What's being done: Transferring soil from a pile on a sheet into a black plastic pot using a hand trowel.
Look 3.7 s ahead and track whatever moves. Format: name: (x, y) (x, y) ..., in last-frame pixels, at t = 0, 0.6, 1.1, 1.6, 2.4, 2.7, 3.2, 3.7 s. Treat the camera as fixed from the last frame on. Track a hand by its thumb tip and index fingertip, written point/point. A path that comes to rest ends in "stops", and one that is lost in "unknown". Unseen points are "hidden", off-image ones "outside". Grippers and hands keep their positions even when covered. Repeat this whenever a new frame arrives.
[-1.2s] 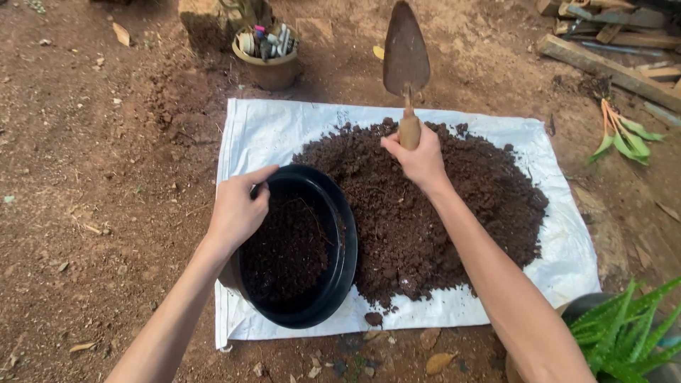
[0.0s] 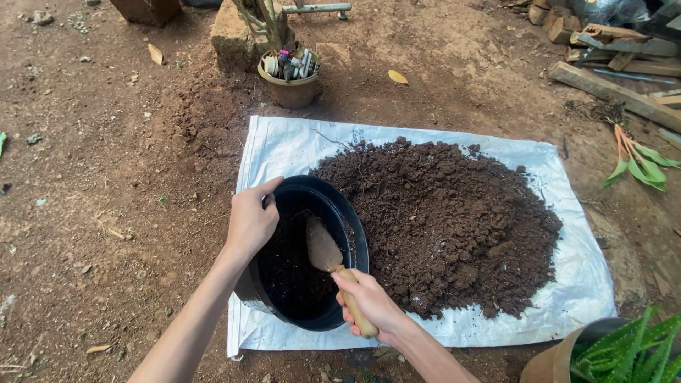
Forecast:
hand trowel with wooden handle: (337, 270) (320, 258) (340, 236) (305, 227) (302, 223) (327, 223) (372, 116) (410, 215)
left hand: (269, 198)/(281, 175) (270, 199)/(282, 177) (265, 200)/(278, 177) (274, 198)/(285, 177) (274, 197)/(283, 179) (270, 196)/(277, 176) (285, 193)/(285, 177) (290, 193)/(288, 179)
right hand: (338, 274)/(333, 280) (316, 263)/(318, 272) (334, 264)/(335, 257) (325, 233)/(311, 223) (320, 227)/(312, 219) (352, 231)/(347, 228) (390, 161)/(389, 156) (400, 230)/(399, 222)

